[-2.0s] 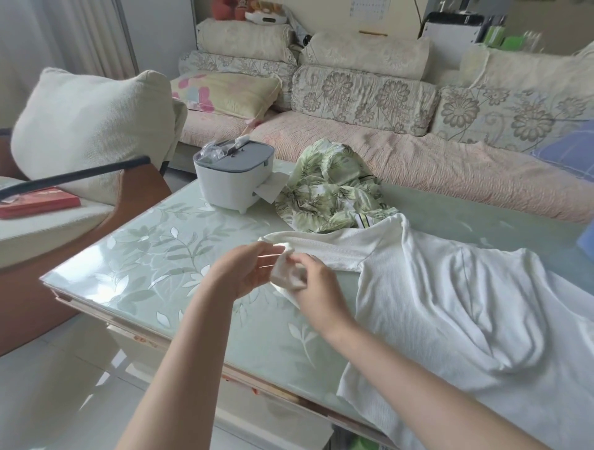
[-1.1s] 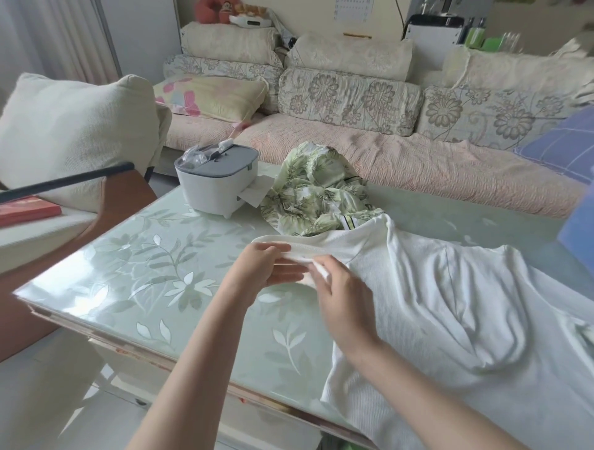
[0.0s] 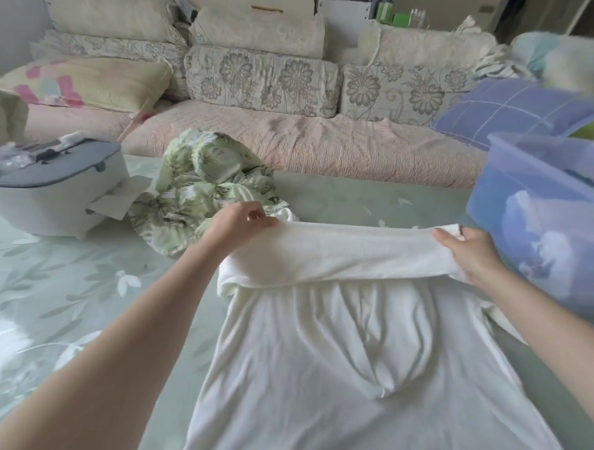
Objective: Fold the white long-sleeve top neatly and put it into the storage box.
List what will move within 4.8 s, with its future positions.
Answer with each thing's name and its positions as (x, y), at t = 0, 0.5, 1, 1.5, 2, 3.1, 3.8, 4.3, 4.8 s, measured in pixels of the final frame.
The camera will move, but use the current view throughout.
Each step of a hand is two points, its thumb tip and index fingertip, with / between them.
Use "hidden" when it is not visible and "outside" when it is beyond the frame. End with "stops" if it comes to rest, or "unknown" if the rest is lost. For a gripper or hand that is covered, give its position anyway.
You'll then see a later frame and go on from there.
white long-sleeve hooded top: (357, 334) (362, 338) (362, 333) (362, 334) (358, 340) (359, 353) (369, 357) (356, 350) (367, 357)
left hand: (275, 220)/(261, 222) (275, 216)/(255, 222) (280, 222)/(261, 228) (272, 239)/(259, 220) (300, 277)/(291, 244) (311, 280)/(306, 254) (324, 279)/(327, 261) (281, 272)/(277, 246) (400, 296)/(395, 264)
right hand: (433, 230)/(434, 236) (449, 251)/(466, 270) (457, 255)/(466, 263) (453, 262)/(469, 255) (401, 270)/(408, 250) (410, 285)/(411, 266) (486, 300)/(478, 288) (470, 284)/(482, 273) (485, 318)/(481, 302)

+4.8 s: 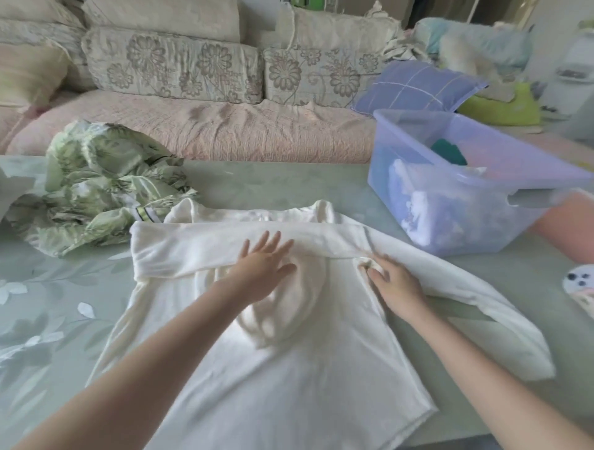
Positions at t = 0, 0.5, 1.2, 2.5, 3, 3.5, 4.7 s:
white long-sleeve hooded top: (274, 320) (256, 317) (270, 314) (257, 332) (257, 328) (257, 329) (267, 323)
left hand: (294, 261)/(292, 234) (371, 284)/(371, 253) (464, 305)/(467, 278) (378, 263)/(384, 263) (358, 291)/(356, 275) (304, 267)/(314, 280) (298, 265)/(303, 279)
right hand: (369, 270)/(370, 257) (469, 297)/(458, 285) (495, 270)/(506, 270) (420, 276)/(419, 266) (389, 260)/(396, 271) (395, 272)/(392, 253) (383, 260)/(378, 250)

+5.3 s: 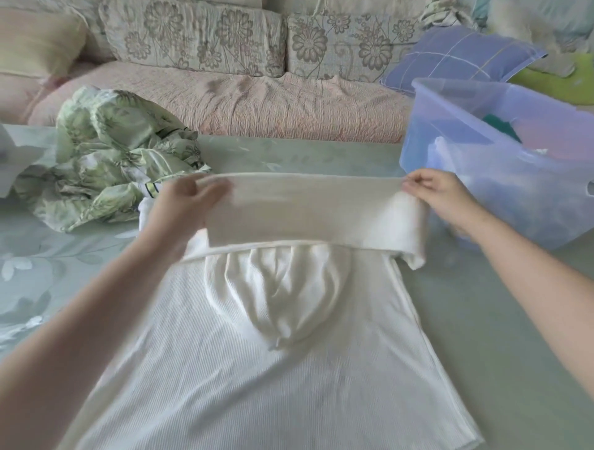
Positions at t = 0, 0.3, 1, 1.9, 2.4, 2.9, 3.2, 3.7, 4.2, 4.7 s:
white long-sleeve hooded top: (274, 311) (280, 306) (278, 306) (277, 315) (270, 309) (264, 308) (275, 309) (308, 301) (314, 303) (322, 312)
left hand: (226, 182)/(233, 183) (173, 209)/(166, 225) (168, 202)/(151, 191) (188, 250)/(192, 225) (162, 236)/(148, 246) (201, 234)/(191, 218) (196, 304)/(185, 263) (289, 345)/(273, 283) (266, 398)/(298, 320) outside/(309, 383)
right hand: (400, 185)/(399, 187) (347, 207)/(364, 215) (350, 200)/(371, 214) (333, 245)/(331, 228) (192, 233)/(203, 217) (176, 202)/(192, 200) (235, 190)/(233, 197) (295, 204)/(298, 213) (301, 210)/(306, 205) (298, 220)/(308, 201)

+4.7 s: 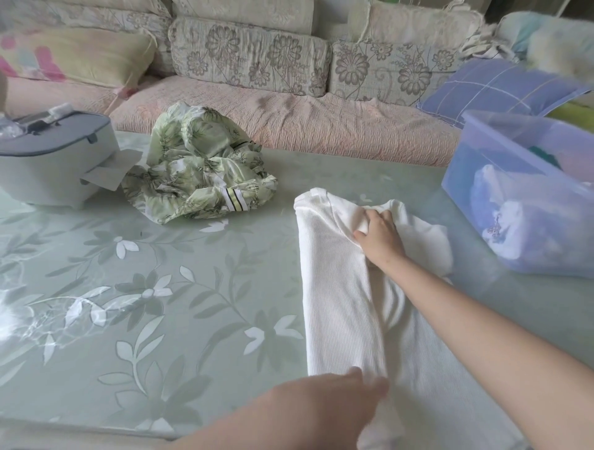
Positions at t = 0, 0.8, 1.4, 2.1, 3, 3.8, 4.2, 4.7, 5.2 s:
white long-sleeve hooded top: (385, 311) (385, 333) (384, 341) (388, 335) (376, 331) (378, 330) (375, 329) stops
left hand: (360, 417)/(381, 368) (371, 389)/(354, 387) outside/(363, 440) outside/(369, 392) (379, 375)/(339, 362) (377, 357)/(354, 299) (349, 322)/(332, 283) (376, 333)/(361, 291) (366, 298)/(359, 258)
right hand: (357, 230)/(365, 214) (348, 253)/(354, 236) (351, 271)/(367, 249) (354, 285)/(367, 253) (349, 255)/(366, 235) (348, 244)/(347, 222) (316, 245)/(320, 225) (387, 253)/(381, 244) (425, 264)/(443, 273)

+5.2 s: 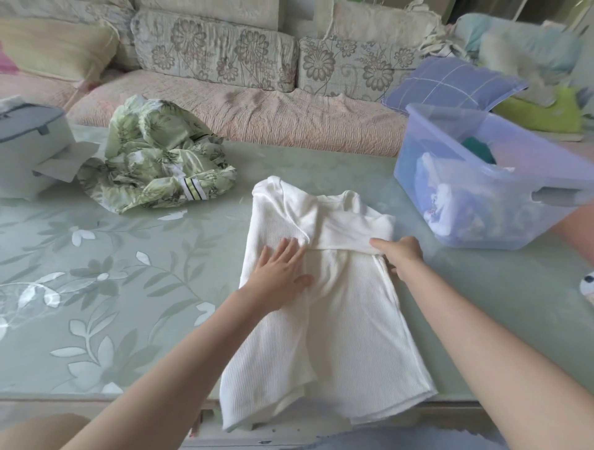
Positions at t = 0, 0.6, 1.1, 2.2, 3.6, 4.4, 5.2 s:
white long-sleeve hooded top: (320, 302) (309, 299) (302, 298) (289, 303) (288, 308) (290, 299) (289, 294)
left hand: (311, 272)/(306, 237) (295, 245)/(295, 232) (307, 219)/(300, 192) (310, 259)/(319, 231) (294, 388)/(293, 382) (294, 332)/(288, 318) (286, 319)/(292, 311)
right hand: (367, 242)/(385, 250) (331, 231)/(325, 217) (318, 277)/(323, 262) (303, 352)/(294, 320) (324, 420)/(323, 403) (321, 297)/(308, 296) (304, 268)/(290, 240)

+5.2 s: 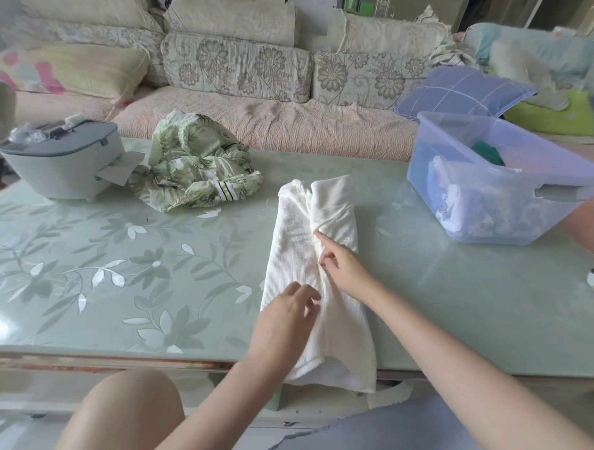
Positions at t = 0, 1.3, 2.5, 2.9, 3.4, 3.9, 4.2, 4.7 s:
left hand: (316, 296)/(320, 291) (280, 295)/(256, 313) (279, 316)/(289, 294) (273, 272)/(263, 284) (270, 300)/(305, 285) (293, 282)/(283, 267) (282, 283)/(276, 269) (297, 307)/(298, 264)
right hand: (328, 257)/(315, 234) (353, 296)/(354, 310) (366, 340)/(352, 309) (372, 285)/(372, 295) (364, 297)/(343, 274) (349, 290)/(351, 278) (353, 294)/(354, 287) (362, 305)/(365, 282)

